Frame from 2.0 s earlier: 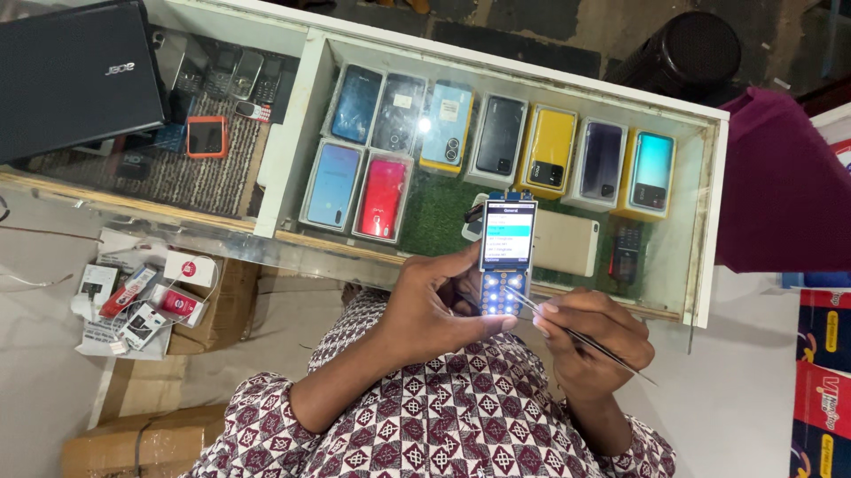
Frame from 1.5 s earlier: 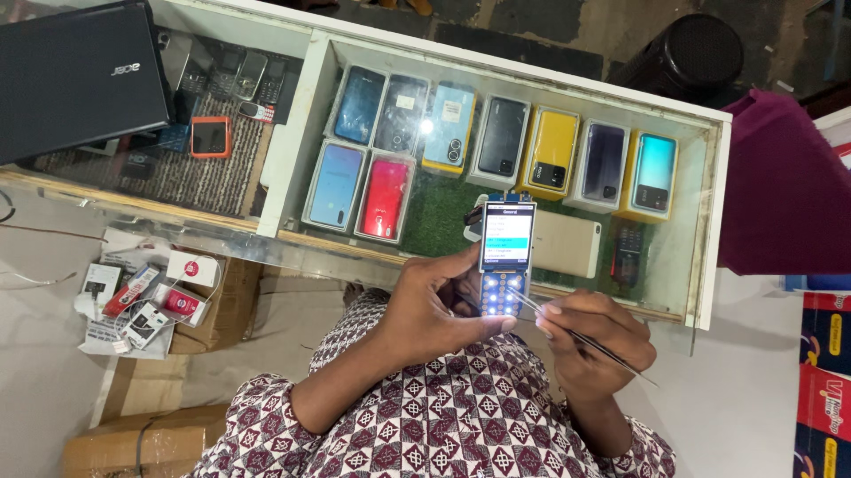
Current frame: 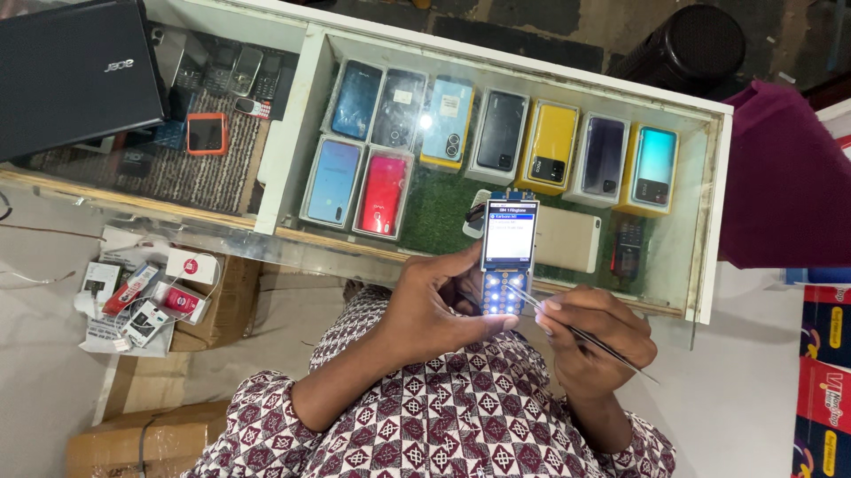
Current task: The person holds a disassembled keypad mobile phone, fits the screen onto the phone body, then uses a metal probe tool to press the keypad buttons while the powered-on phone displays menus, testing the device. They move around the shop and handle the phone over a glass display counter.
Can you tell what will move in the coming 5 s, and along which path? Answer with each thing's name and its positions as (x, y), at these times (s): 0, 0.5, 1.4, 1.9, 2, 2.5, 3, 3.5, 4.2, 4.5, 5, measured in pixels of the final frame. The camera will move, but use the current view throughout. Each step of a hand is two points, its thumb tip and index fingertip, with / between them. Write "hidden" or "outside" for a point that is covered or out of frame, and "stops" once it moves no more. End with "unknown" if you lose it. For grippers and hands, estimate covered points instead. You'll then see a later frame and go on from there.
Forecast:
disassembled keypad phone with lit screen: (508, 258) (508, 255) (509, 263) (510, 266) (509, 268) (509, 267) (508, 265) (506, 270) (498, 269) (494, 269) (487, 268)
metal tweezers probe tool: (582, 333) (580, 334) (586, 339) (586, 338) (584, 340) (582, 337) (616, 346) (639, 338) (624, 335) stops
left hand: (511, 324)/(506, 235) (512, 323)/(505, 233) (513, 333)/(513, 260) (515, 334)/(515, 269) (514, 336)/(514, 264) (512, 336)/(513, 263) (511, 332)/(513, 259) (511, 347)/(514, 269) (313, 372)/(299, 312) (323, 368)/(307, 310) (493, 355)/(486, 290)
right hand: (536, 311)/(552, 303) (532, 313)/(549, 306) (540, 312)/(555, 303) (540, 313)/(556, 303) (539, 313)/(555, 303) (537, 310)/(552, 302) (577, 322)/(582, 310) (632, 335)/(614, 302) (616, 328)/(590, 304) (614, 328)/(587, 305) (607, 329)/(622, 307)

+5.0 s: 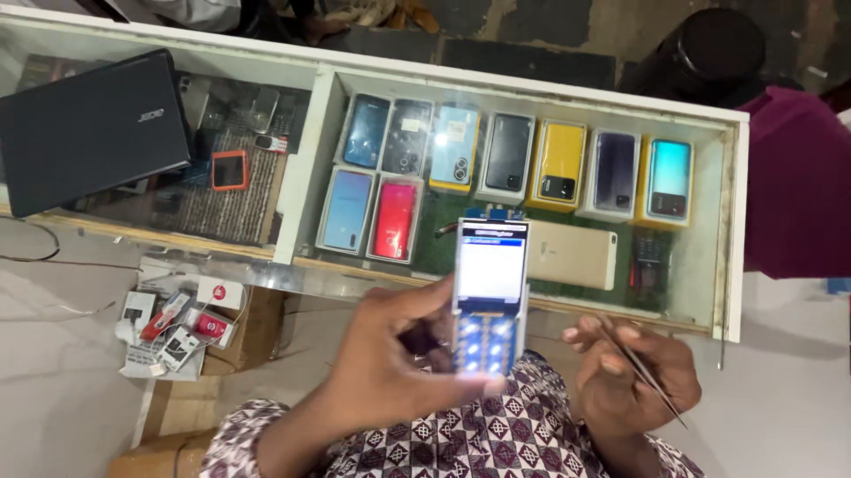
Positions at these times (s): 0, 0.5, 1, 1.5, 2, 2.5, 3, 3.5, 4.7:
disassembled keypad phone with lit screen: (488, 297) (501, 286) (507, 293) (506, 290) (481, 265) (438, 242) (400, 232) (394, 229) (402, 238)
metal tweezers probe tool: (638, 366) (606, 364) (607, 357) (604, 356) (571, 337) (520, 321) (491, 313) (483, 305) (493, 314)
left hand: (497, 386)/(488, 319) (512, 358)/(502, 274) (517, 362)/(511, 298) (516, 363)/(509, 296) (478, 334)/(482, 261) (424, 311)/(438, 247) (390, 301)/(403, 224) (385, 298)/(397, 222) (393, 307)/(404, 251)
right hand: (618, 354)/(633, 332) (553, 336)/(563, 319) (559, 338)/(567, 325) (560, 335)/(568, 325) (530, 314)/(539, 303) (484, 296)/(493, 285) (454, 286)/(465, 277) (446, 281)/(456, 271) (456, 290)/(466, 281)

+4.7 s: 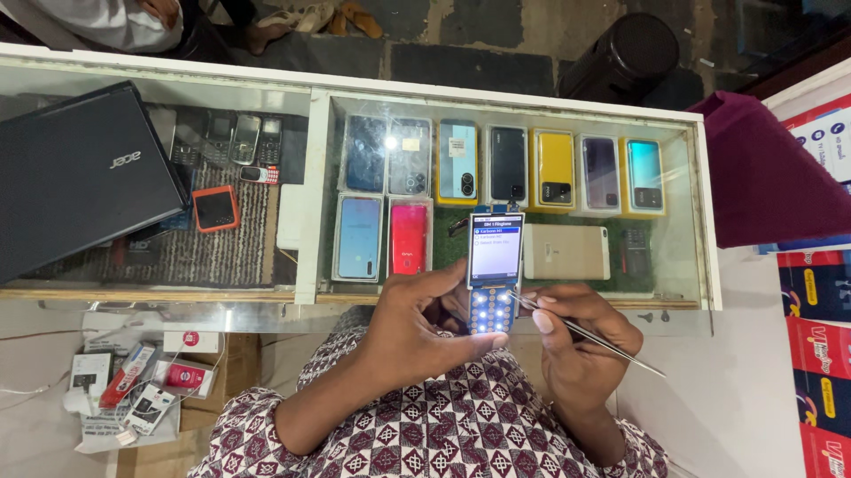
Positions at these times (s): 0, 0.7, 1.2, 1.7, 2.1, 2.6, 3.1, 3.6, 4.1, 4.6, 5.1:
disassembled keypad phone with lit screen: (493, 274) (496, 281) stops
metal tweezers probe tool: (586, 333) (590, 343) (592, 342) (592, 343) (592, 344) (594, 349) (597, 353) (587, 363) (584, 357) stops
left hand: (501, 343)/(496, 286) (502, 352)/(496, 287) (504, 352)/(499, 279) (505, 353)/(499, 272) (506, 354)/(499, 272) (508, 357)/(503, 285) (510, 358)/(505, 286) (508, 359)/(502, 284) (507, 354)/(499, 268) stops
right hand: (543, 315)/(550, 305) (545, 321)/(553, 311) (543, 320)/(552, 310) (545, 321)/(553, 313) (547, 323)/(556, 313) (549, 328)/(554, 316) (549, 330)/(559, 321) (532, 341)/(545, 329) (529, 335)/(539, 324) stops

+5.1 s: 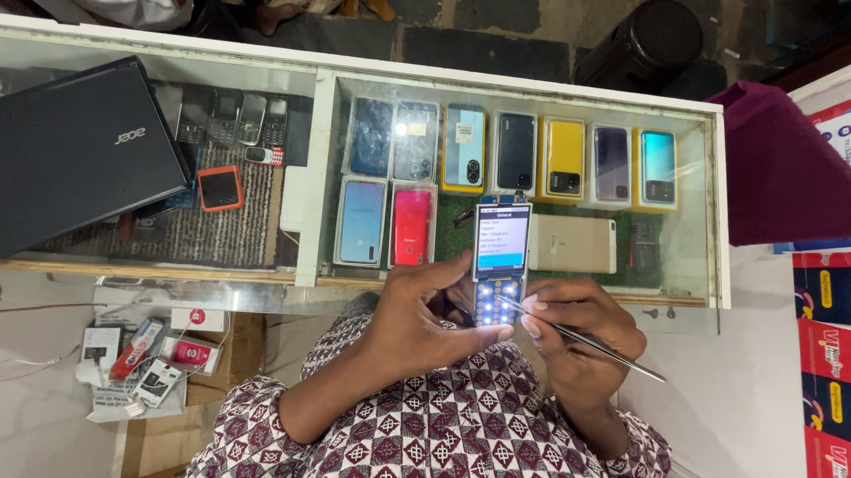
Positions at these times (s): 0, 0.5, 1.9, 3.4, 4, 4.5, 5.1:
disassembled keypad phone with lit screen: (500, 266) (507, 269) (511, 273) (512, 273) stops
left hand: (505, 334)/(500, 254) (510, 339)/(506, 262) (514, 342)/(508, 282) (512, 342)/(508, 270) (517, 347)/(513, 275) stops

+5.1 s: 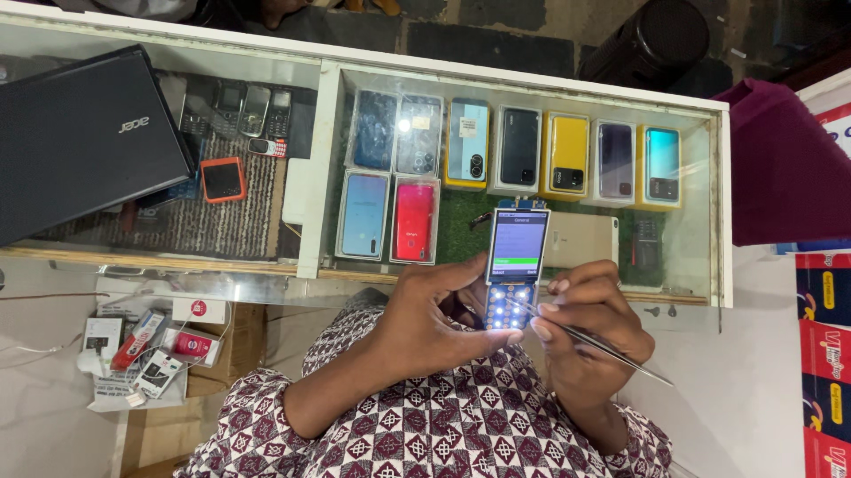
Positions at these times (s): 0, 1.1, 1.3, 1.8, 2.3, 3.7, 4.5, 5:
disassembled keypad phone with lit screen: (515, 270) (512, 272) (510, 272) (512, 272) (511, 269) (510, 268) (514, 268) (538, 269)
metal tweezers probe tool: (590, 341) (591, 350) (590, 350) (589, 345) (600, 350) (636, 342) (623, 332) (628, 335)
left hand: (513, 339)/(511, 269) (515, 343)/(512, 264) (513, 344)/(511, 264) (513, 342)/(513, 273) (517, 341)/(514, 274) (515, 338)/(511, 275) (526, 337)/(517, 283) (551, 337)/(539, 282)
right hand: (525, 317)/(543, 305) (528, 322)/(543, 314) (529, 325)/(546, 315) (529, 318)/(544, 308) (542, 320)/(559, 312) (607, 315)/(594, 305) (615, 317)/(618, 280) (585, 328)/(597, 311)

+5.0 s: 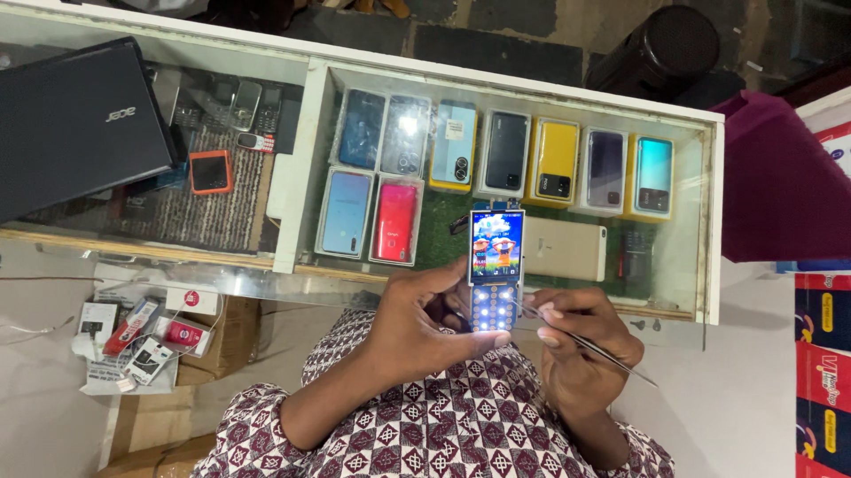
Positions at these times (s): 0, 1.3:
disassembled keypad phone with lit screen: (495, 271) (550, 297)
metal tweezers probe tool: (582, 343) (637, 368)
left hand: (503, 340)/(495, 284) (563, 365)/(555, 302)
right hand: (540, 333)/(553, 317) (589, 347)/(598, 337)

